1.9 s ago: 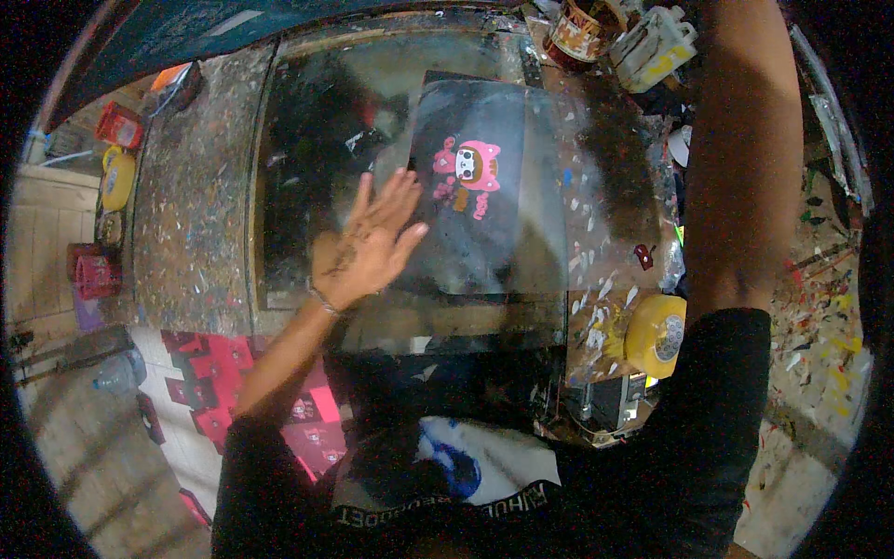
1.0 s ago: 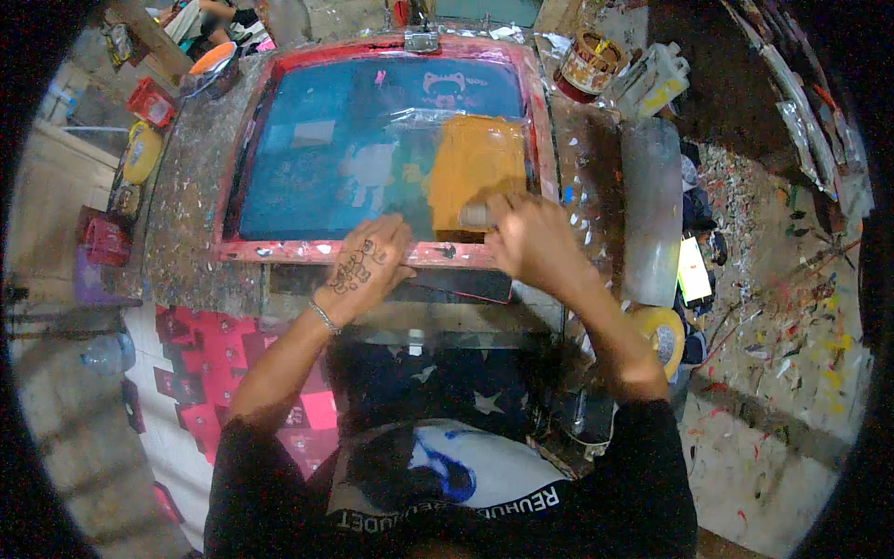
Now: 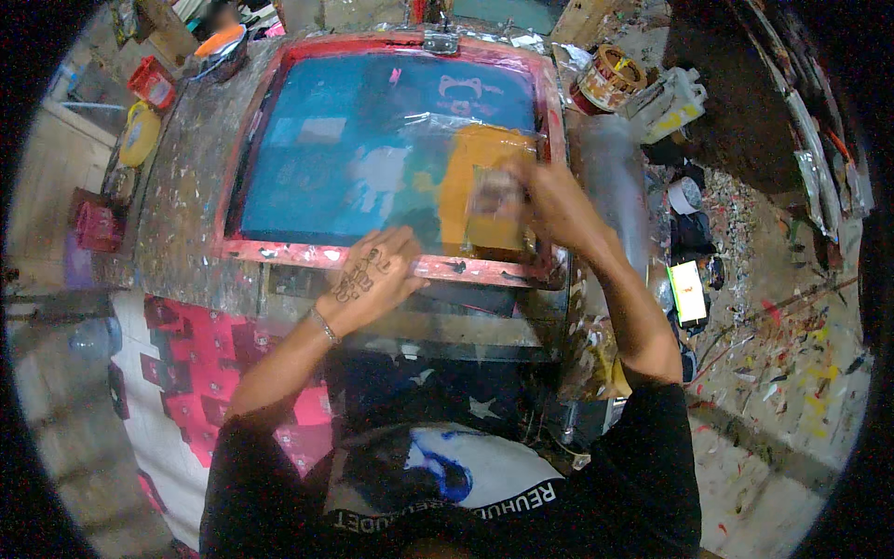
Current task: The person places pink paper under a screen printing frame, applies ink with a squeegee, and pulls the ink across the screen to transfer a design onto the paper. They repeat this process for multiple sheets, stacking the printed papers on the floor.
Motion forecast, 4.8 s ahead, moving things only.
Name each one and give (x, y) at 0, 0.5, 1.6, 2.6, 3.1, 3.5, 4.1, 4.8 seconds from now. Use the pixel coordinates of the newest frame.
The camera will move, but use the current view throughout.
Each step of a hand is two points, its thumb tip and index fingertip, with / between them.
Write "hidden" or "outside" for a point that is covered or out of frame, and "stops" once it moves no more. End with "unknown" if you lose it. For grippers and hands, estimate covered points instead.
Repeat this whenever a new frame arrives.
red-framed blue printing screen: (391, 148) (391, 147) (395, 148) (393, 150) (398, 151) (391, 139) (381, 29) (384, 25)
small wooden squeegee: (499, 191) (487, 150) (513, 126) (499, 135) (496, 235) (502, 222) hidden hidden
left hand: (419, 284)/(413, 252) (419, 280)/(412, 249) (419, 283)/(407, 260) (419, 283)/(405, 259) (420, 278)/(408, 254) (418, 252)/(398, 215) (566, 284)/(562, 249) (465, 244)/(453, 237)
right hand: (510, 205)/(506, 179) (499, 162)/(499, 134) (525, 139)/(518, 119) (511, 146)/(503, 124) (509, 243)/(500, 214) (490, 243)/(520, 206) outside outside

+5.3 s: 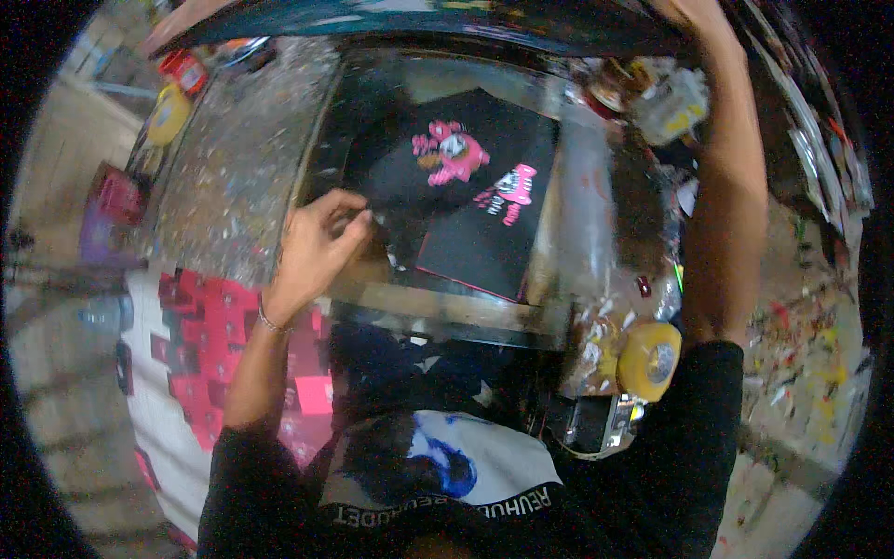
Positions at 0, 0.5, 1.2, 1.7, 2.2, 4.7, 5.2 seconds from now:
red-framed blue printing screen: (419, 20) (447, 7) outside (494, 3) outside hidden hidden
clear plastic alignment film: (587, 196) (587, 196) (587, 196) (587, 196) (587, 196) (525, 205) (556, 195)
black sheet with pink cartoon print: (440, 154) (286, 392) (268, 433) (237, 439) (236, 433) hidden hidden
left hand: (366, 214)/(358, 205) (268, 437)/(271, 438) (266, 448)/(270, 454) (268, 434)/(271, 442) (357, 364)/(367, 366) (441, 259)/(451, 195) unknown

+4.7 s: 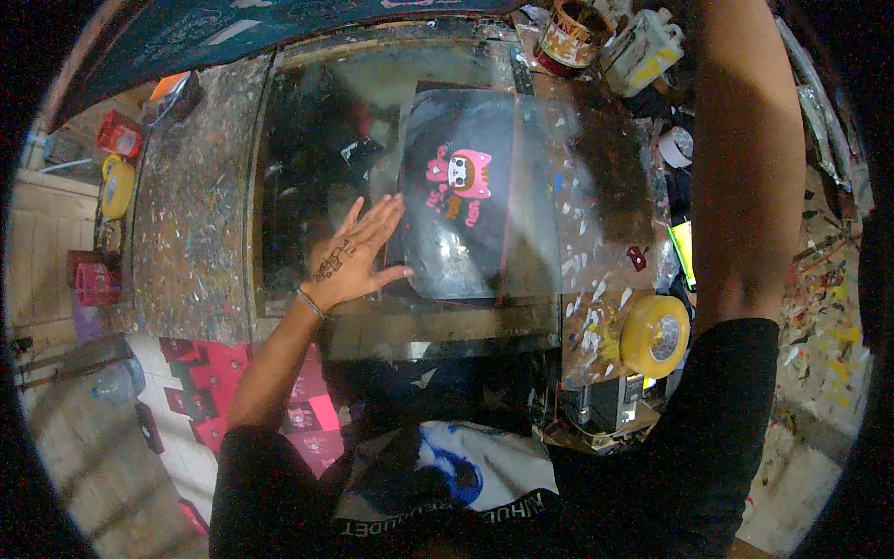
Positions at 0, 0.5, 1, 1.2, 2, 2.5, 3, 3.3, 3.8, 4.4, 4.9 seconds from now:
red-framed blue printing screen: hidden hidden hidden (398, 1) (359, 151) stops
clear plastic alignment film: (482, 196) (513, 180) (550, 161) (562, 181) stops
ochre ink can: (574, 35) (574, 35) (574, 35) (574, 35) (574, 35) (566, 38) (562, 33) (443, 39) (366, 231) (347, 148) (364, 136)
yellow-handled spoon: hidden hidden hidden hidden (595, 15) outside outside outside (329, 206) (341, 118) (416, 70)

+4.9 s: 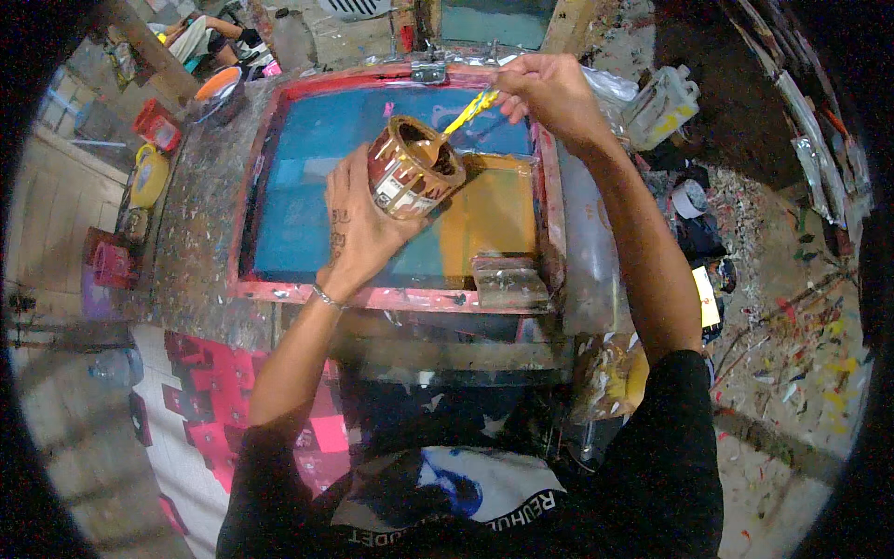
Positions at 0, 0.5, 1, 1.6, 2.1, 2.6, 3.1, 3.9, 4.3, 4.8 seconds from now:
small wooden squeegee: (510, 281) (510, 281) (510, 281) (510, 281) (510, 281) (510, 281) (510, 281) (510, 281) (504, 281) (494, 163)
ochre ink can: (413, 169) (408, 168) (409, 171) (408, 179) (411, 177) (462, 169) (540, 108) (612, 98) (604, 102) (604, 102)
yellow-handled spoon: (468, 115) (564, 115) (550, 112) (540, 117) (544, 110) (548, 100) (530, 77) (613, 79) stops
left hand: (418, 219)/(371, 143) (408, 217)/(367, 142) (409, 221)/(369, 145) (408, 228)/(366, 153) (412, 227)/(366, 153) (455, 214)/(423, 138) (558, 175)/(491, 88) (413, 330)/(405, 288) (421, 315)/(410, 290) (422, 313)/(410, 286)
right hand: (485, 74)/(488, 88) (596, 86)/(595, 93) (583, 80)/(585, 87) (569, 88)/(572, 94) (571, 84)/(575, 86) (592, 66)/(587, 76) (543, 185)/(566, 102) (591, 115)/(616, 102) (516, 313)/(514, 265) (511, 163)/(501, 152)

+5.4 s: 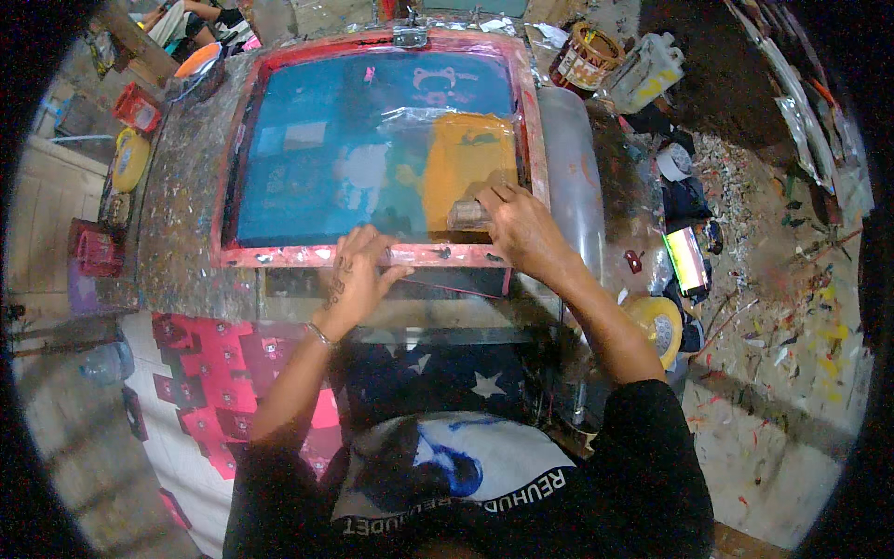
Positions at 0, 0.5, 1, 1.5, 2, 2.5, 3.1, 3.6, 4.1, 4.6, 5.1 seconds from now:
red-framed blue printing screen: (380, 148) (377, 147) (379, 148) (376, 144) (340, 26) (333, 22) (331, 24) (362, 31) outside outside outside
small wooden squeegee: (472, 215) (472, 221) (476, 112) (468, 221) hidden hidden hidden hidden hidden hidden hidden
black sheet with pink cartoon print: hidden hidden hidden hidden (471, 208) (469, 184) (471, 178) (407, 165) (315, 394) (329, 446) (266, 495)
left hand: (404, 272)/(394, 244) (406, 270)/(394, 243) (407, 274)/(396, 245) (405, 270)/(388, 241) (414, 106)/(388, 82) (502, 273)/(502, 242) (454, 240)/(439, 238) (332, 241)/(329, 233) (302, 460)/(304, 459) (328, 472)/(332, 476) (272, 521)/(274, 523)
right hand: (493, 219)/(486, 201) (500, 226)/(486, 205) (495, 119)/(485, 100) (491, 237)/(478, 213) outside outside outside outside outside outside outside

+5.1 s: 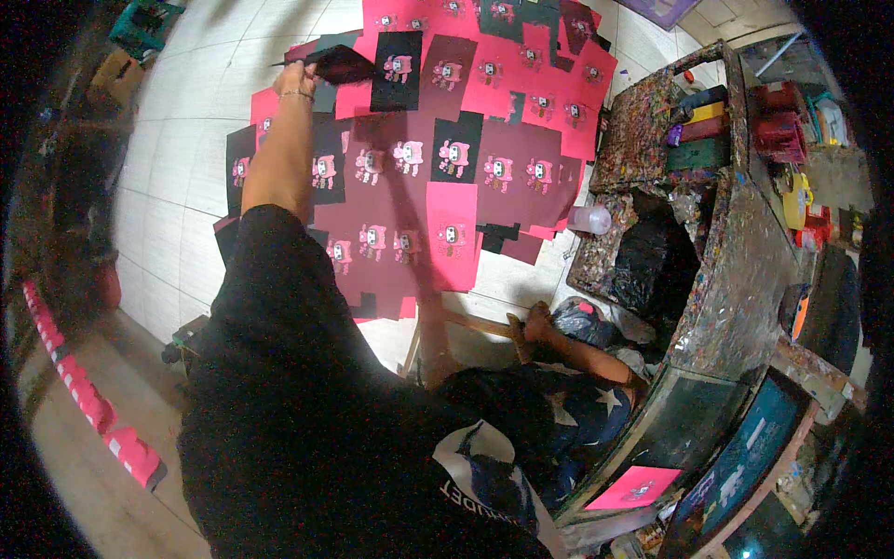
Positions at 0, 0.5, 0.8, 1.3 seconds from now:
red-framed blue printing screen: (740, 464) (735, 460) (737, 453) (741, 506)
left hand: (303, 67)/(298, 70) (379, 214)/(368, 213) (500, 236)/(501, 233) (642, 475)/(645, 471)

